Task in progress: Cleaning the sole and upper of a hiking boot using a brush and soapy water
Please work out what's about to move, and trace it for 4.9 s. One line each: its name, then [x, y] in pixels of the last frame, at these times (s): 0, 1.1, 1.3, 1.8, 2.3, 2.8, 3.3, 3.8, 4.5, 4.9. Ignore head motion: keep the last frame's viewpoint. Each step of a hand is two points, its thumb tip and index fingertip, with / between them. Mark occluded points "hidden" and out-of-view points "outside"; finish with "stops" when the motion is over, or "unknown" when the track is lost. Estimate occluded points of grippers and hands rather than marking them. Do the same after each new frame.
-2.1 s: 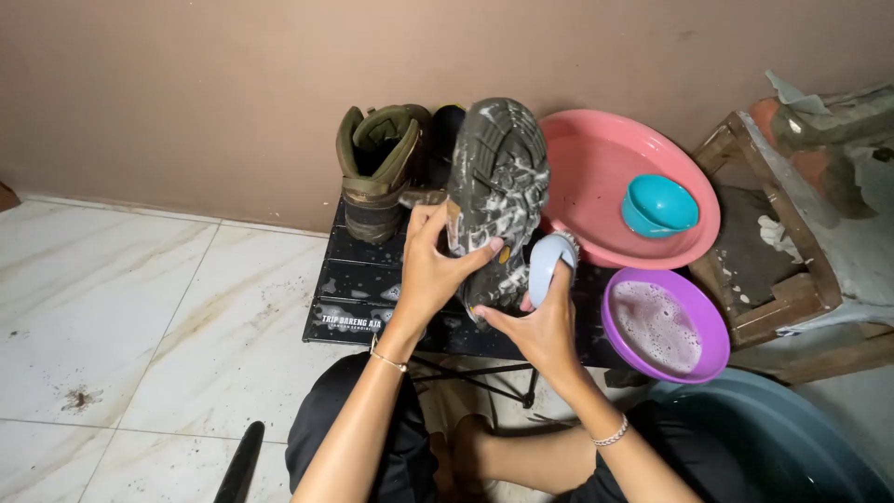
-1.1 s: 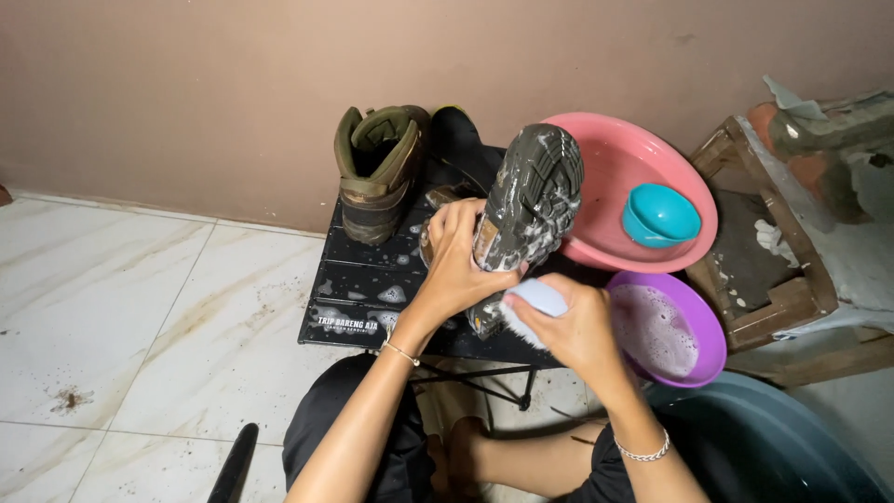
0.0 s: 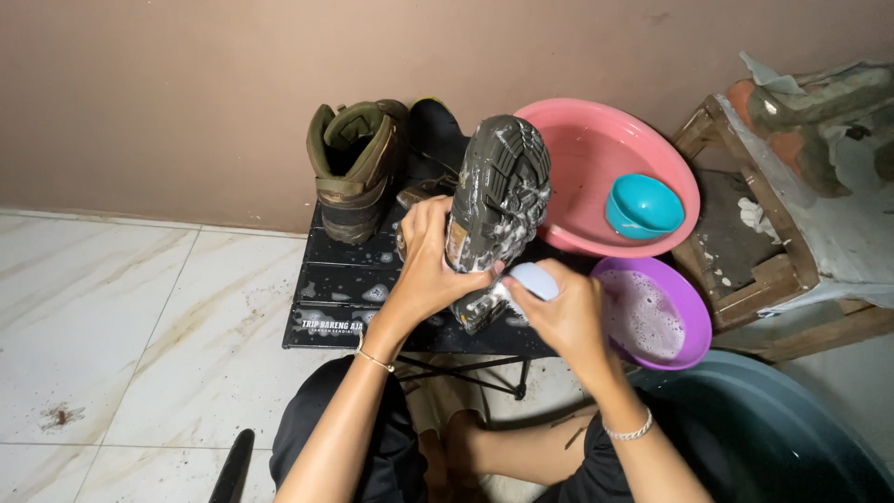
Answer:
pale blue scrub brush: [531, 284] [509, 328] [535, 303] [517, 324] [516, 320] [504, 329] [523, 311] [529, 309] [510, 313] [539, 284]
right hand: [508, 280]/[522, 275] [489, 331]/[504, 322] [514, 299]/[526, 297] [495, 329]/[511, 322] [495, 317]/[509, 314] [482, 327]/[497, 322] [504, 308]/[519, 308] [504, 306]/[522, 306] [488, 311]/[506, 312] [518, 277]/[533, 284]

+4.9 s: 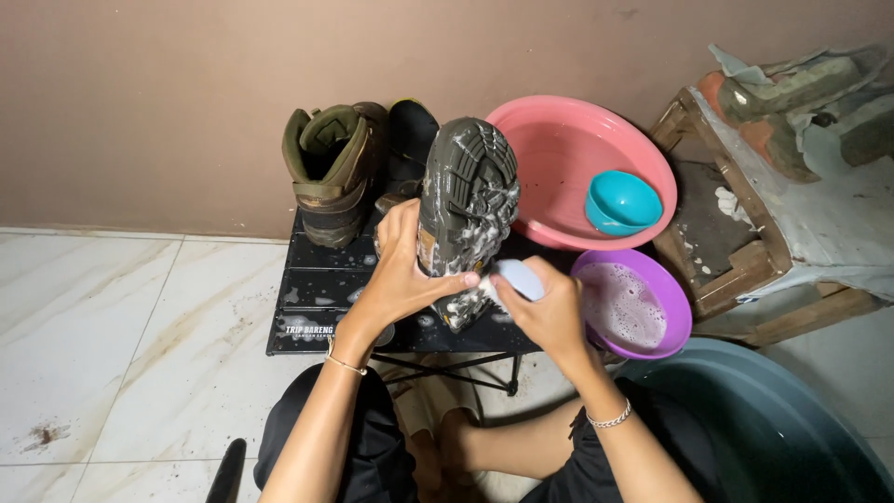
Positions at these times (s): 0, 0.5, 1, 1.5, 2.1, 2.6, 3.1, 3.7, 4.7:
olive hiking boot: [465, 218] [466, 214] [467, 213] [472, 215] [475, 212] [482, 212] [472, 214] [466, 218] [474, 215]
pale blue scrub brush: [515, 281] [492, 291] [492, 298] [485, 293] [467, 296] [441, 308] [492, 282] [512, 292] [462, 343]
left hand: [478, 280]/[441, 207] [467, 259]/[444, 204] [458, 257]/[445, 198] [452, 249]/[449, 196] [460, 244]/[457, 199] [470, 244]/[462, 199] [459, 247]/[455, 202] [449, 248]/[442, 196] [479, 264]/[441, 195]
right hand: [494, 275]/[509, 281] [474, 289]/[495, 291] [471, 300]/[497, 301] [461, 296]/[486, 286] [440, 295]/[465, 290] [411, 310]/[437, 308] [473, 286]/[497, 284] [486, 289]/[508, 295] [442, 351]/[465, 339]

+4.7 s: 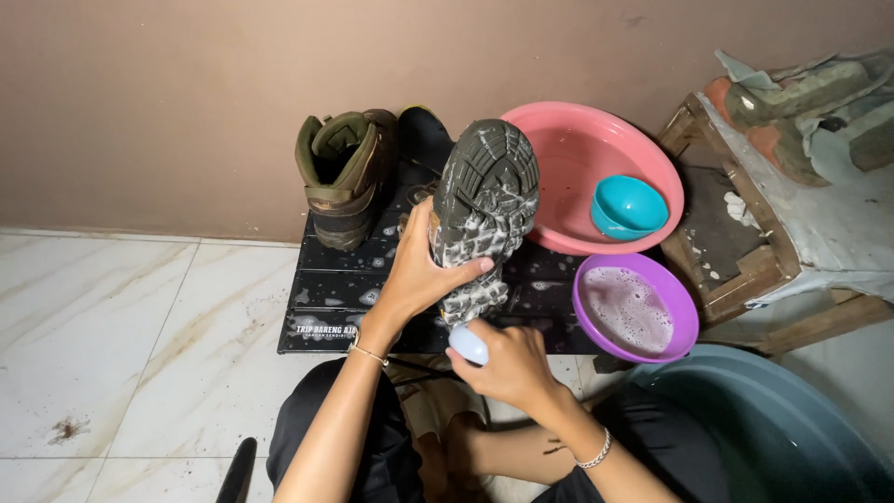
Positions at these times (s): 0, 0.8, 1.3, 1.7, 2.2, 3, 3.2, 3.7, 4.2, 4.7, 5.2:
olive hiking boot: [482, 218] [468, 219] [460, 211] [463, 208] [460, 207] [453, 195] [446, 195] [447, 196] [454, 196] [448, 194] [446, 195]
pale blue scrub brush: [469, 344] [479, 334] [531, 286] [532, 296] stops
small teal plastic bowl: [629, 207] [629, 207] [629, 207] [631, 200] [583, 188] [513, 80] [504, 75] [594, 182] [553, 150] [528, 139] [576, 183]
left hand: [486, 266]/[450, 199] [474, 264]/[440, 200] [472, 247]/[436, 194] [477, 235]/[439, 185] [478, 229]/[440, 187] [460, 187]/[420, 156] [459, 184]/[418, 152] [458, 190]/[417, 160] [463, 194]/[419, 162] [458, 191]/[416, 164] [456, 194]/[415, 165]
right hand: [450, 351]/[472, 340] [461, 338]/[487, 336] [529, 289]/[550, 272] [603, 227]/[615, 213] [569, 223]/[564, 216] [505, 141]/[496, 143] [481, 150]/[470, 145] [573, 211]/[569, 203] [580, 193]/[562, 191] [525, 202]/[528, 193] [579, 225]/[570, 202]

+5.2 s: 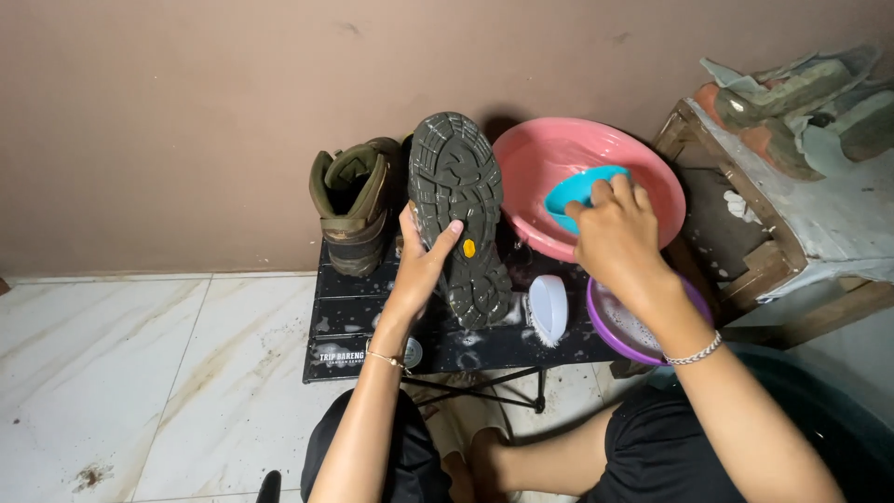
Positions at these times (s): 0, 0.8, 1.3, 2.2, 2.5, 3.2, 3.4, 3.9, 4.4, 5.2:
olive hiking boot: [458, 218] [457, 217] [451, 217] [480, 226] stops
pale blue scrub brush: [546, 309] [551, 280] [529, 288] [526, 284] [512, 293] [508, 296] [500, 300] [513, 299] [505, 296] [509, 292]
small teal plastic bowl: [585, 198] [535, 163] stops
left hand: [468, 217]/[425, 191] [464, 217]/[423, 191] [455, 222]/[424, 198] [487, 246]/[452, 214] [485, 249]/[453, 219] [482, 248]/[449, 222] stops
right hand: [588, 235]/[576, 214] [548, 271]/[556, 258] [512, 298]/[534, 288] [499, 286]/[520, 281] [491, 294]/[510, 291] [492, 301]/[513, 297] [486, 302]/[505, 300] [496, 295]/[511, 297] [486, 295]/[505, 293] [490, 291]/[510, 290]

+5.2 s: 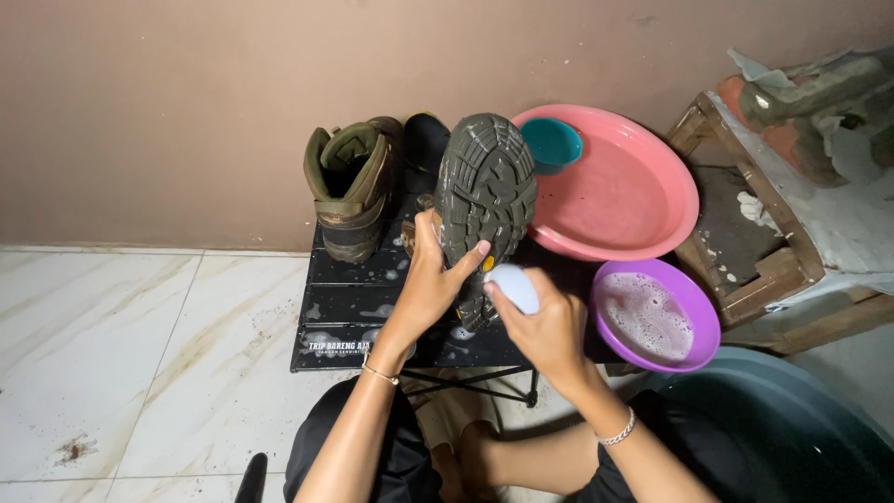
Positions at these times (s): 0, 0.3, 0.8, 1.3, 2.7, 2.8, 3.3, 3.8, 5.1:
pale blue scrub brush: [511, 288] [550, 285] [624, 272] [499, 297] [502, 329] [495, 326] [488, 335] [542, 299] [523, 321]
left hand: [488, 245]/[451, 215] [488, 242]/[452, 215] [483, 250]/[449, 218] [479, 250]/[450, 222] [476, 252]/[447, 225] [476, 252]/[445, 226] [480, 251]/[451, 223] [477, 256]/[448, 223] [482, 273]/[446, 214]
right hand: [491, 286]/[512, 285] [529, 279]/[549, 282] [601, 276]/[630, 277] [477, 304]/[497, 287] [475, 332]/[499, 328] [472, 327]/[494, 323] [460, 337]/[479, 330] [520, 298]/[539, 301] [500, 323]/[521, 317]

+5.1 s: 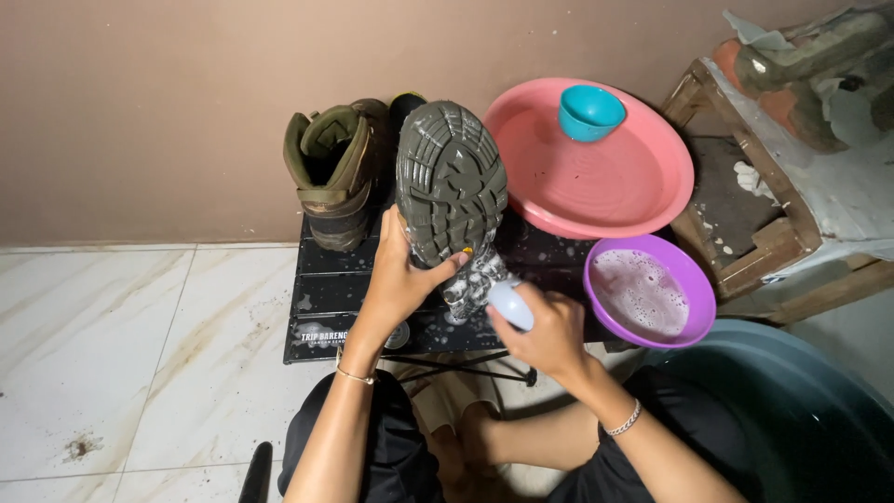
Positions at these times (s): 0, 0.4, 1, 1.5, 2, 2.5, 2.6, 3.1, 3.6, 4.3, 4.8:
olive hiking boot: [453, 207] [448, 207] [447, 209] [450, 208] [455, 209] [460, 209] [461, 207] [471, 204] stops
pale blue scrub brush: [510, 305] [507, 304] [524, 278] [495, 292] [512, 272] [545, 229] [527, 225] [534, 222] [522, 247] [510, 254] [508, 255]
left hand: [464, 259]/[425, 200] [461, 260]/[423, 200] [459, 262]/[421, 203] [458, 262]/[419, 190] [462, 262]/[427, 197] [469, 262]/[434, 196] [470, 261]/[436, 196] [476, 256]/[445, 190] stops
right hand: [487, 307]/[507, 301] [485, 309]/[505, 307] [505, 281]/[521, 284] [473, 294]/[495, 294] [487, 272]/[511, 275] [520, 217]/[547, 237] [505, 226]/[533, 235] [511, 222]/[539, 226] [503, 246]/[530, 247] [483, 257]/[505, 257] [489, 260]/[511, 261]

